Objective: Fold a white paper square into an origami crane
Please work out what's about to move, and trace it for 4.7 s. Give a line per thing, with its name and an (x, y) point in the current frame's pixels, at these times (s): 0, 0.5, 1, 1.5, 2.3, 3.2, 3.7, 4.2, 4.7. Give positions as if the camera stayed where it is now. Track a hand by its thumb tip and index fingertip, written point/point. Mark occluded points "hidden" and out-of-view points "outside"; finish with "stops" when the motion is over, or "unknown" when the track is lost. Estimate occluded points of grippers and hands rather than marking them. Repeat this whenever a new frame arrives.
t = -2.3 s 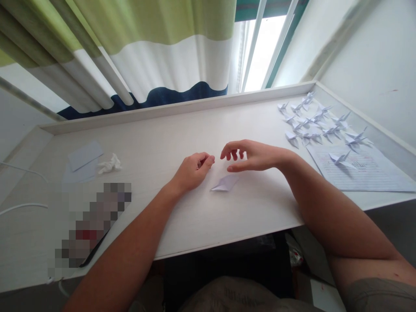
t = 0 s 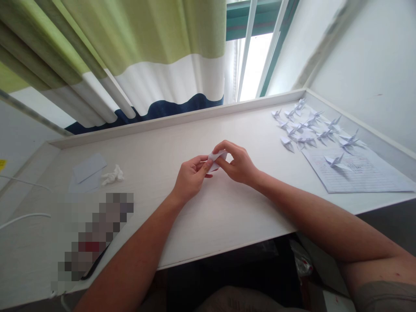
partly folded white origami paper: (216, 160) (215, 164) (211, 162) (213, 168) (204, 156) (211, 160) (211, 159) (209, 157) (210, 152)
left hand: (216, 160)/(215, 159) (216, 162)/(214, 167) (213, 158)/(210, 158) (215, 160)/(214, 164) (205, 152)/(204, 155) (209, 155)/(209, 154) (211, 155)/(209, 154) (208, 154)/(206, 152) (204, 150)/(204, 150)
right hand: (216, 157)/(215, 158) (213, 160)/(215, 157) (211, 158)/(210, 154) (209, 156)/(214, 160) (206, 160)/(213, 156) (210, 157)/(211, 157) (212, 151)/(210, 154) (210, 152)/(213, 153) (217, 143)/(215, 144)

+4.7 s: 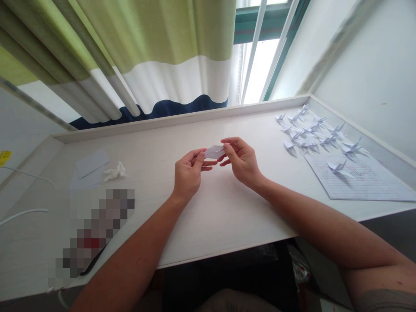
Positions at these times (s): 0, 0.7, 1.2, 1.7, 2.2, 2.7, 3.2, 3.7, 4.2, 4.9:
partly folded white origami paper: (214, 153) (219, 157) (221, 160) (217, 160) (216, 158) (215, 172) (213, 173) stops
left hand: (209, 150)/(209, 151) (221, 159)/(221, 164) (223, 160)/(220, 168) (218, 159)/(215, 166) (213, 161)/(214, 162) (209, 176)/(214, 173) (213, 177)/(214, 181) (213, 175)/(213, 180) (210, 170)/(211, 176) (209, 173)/(209, 175)
right hand: (222, 144)/(220, 145) (217, 151)/(217, 159) (221, 145)/(223, 166) (221, 148)/(217, 159) (221, 147)/(218, 153) (217, 175)/(214, 174) (214, 175)/(213, 177) (213, 173)/(215, 177) (215, 171)/(216, 176) (214, 172)/(212, 176)

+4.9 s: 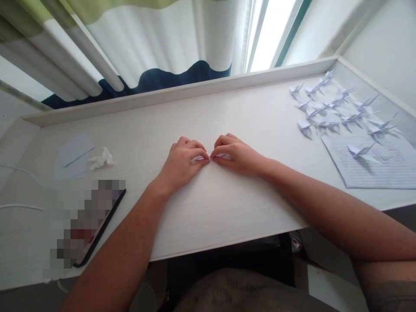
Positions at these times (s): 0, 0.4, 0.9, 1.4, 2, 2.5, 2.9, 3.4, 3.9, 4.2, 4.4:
left hand: (208, 160)/(208, 163) (207, 159)/(207, 163) (207, 159)/(206, 160) (206, 159)/(202, 152) (203, 156)/(200, 156) (205, 156)/(207, 157) (205, 161)/(210, 163) (206, 161)/(208, 165) (204, 160)/(206, 164) stops
right hand: (214, 158)/(211, 163) (213, 157)/(214, 162) (213, 156)/(215, 158) (214, 157)/(208, 153) (218, 156)/(207, 160) (210, 163)/(209, 160) (214, 160)/(210, 163) (210, 150)/(202, 151) (210, 150)/(210, 153) stops

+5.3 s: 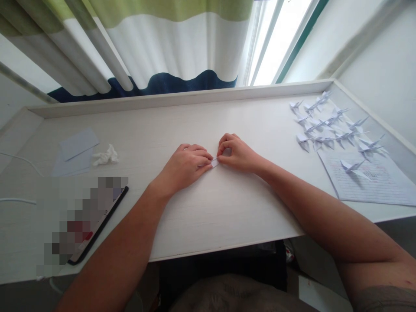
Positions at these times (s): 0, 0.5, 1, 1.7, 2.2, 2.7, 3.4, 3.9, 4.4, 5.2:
left hand: (211, 164)/(211, 168) (211, 164)/(211, 168) (210, 163)/(213, 164) (210, 163)/(213, 163) (211, 164)/(213, 165) (210, 161)/(211, 165) (209, 160)/(208, 164) (208, 158)/(206, 163) (208, 158)/(205, 162) (209, 158)/(213, 160)
right hand: (220, 158)/(219, 160) (223, 152)/(216, 155) (219, 162)/(215, 168) (215, 165)/(214, 169) (214, 162)/(213, 167) (215, 162)/(215, 166) (213, 162)/(216, 164) (212, 161)/(217, 163) stops

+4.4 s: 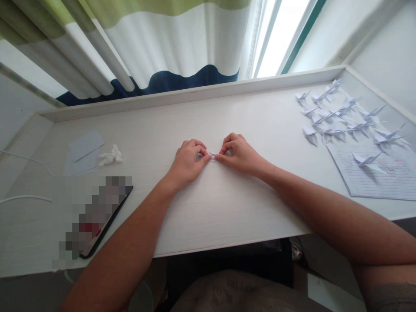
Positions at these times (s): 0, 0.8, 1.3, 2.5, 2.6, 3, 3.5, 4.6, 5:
left hand: (209, 155)/(207, 159) (211, 155)/(215, 157) (211, 156)/(216, 157) (210, 156)/(215, 153) (209, 155)/(214, 151) (213, 160)/(211, 156) (218, 155)/(212, 144) (219, 153)/(213, 161) (219, 151)/(217, 158)
right hand: (215, 157)/(219, 160) (216, 158)/(219, 158) (223, 154)/(222, 154) (218, 157)/(218, 154) (218, 157)/(218, 156) (219, 157)/(217, 154) (217, 156)/(219, 159) (214, 156)/(218, 161) (215, 149)/(219, 156)

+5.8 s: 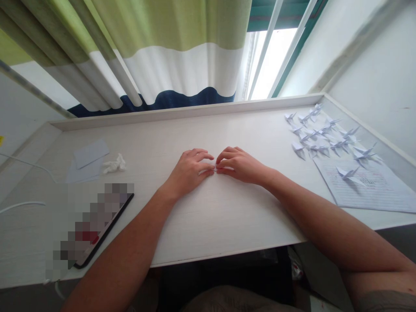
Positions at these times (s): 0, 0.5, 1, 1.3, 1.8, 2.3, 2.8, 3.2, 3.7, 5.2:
left hand: (212, 171)/(215, 173) (214, 169)/(215, 173) (214, 167)/(214, 168) (213, 168)/(213, 169) (213, 169)/(213, 174) (211, 169)/(214, 166) (209, 166)/(213, 164) (210, 169)/(211, 171) (210, 169)/(211, 173) (206, 167)/(213, 167)
right hand: (217, 171)/(216, 174) (216, 167)/(216, 171) (217, 165)/(217, 168) (217, 165)/(216, 165) (219, 164)/(217, 162) (222, 168)/(217, 170) (220, 173)/(209, 171) (217, 169)/(212, 171) (214, 168)/(213, 172) (214, 164)/(211, 166)

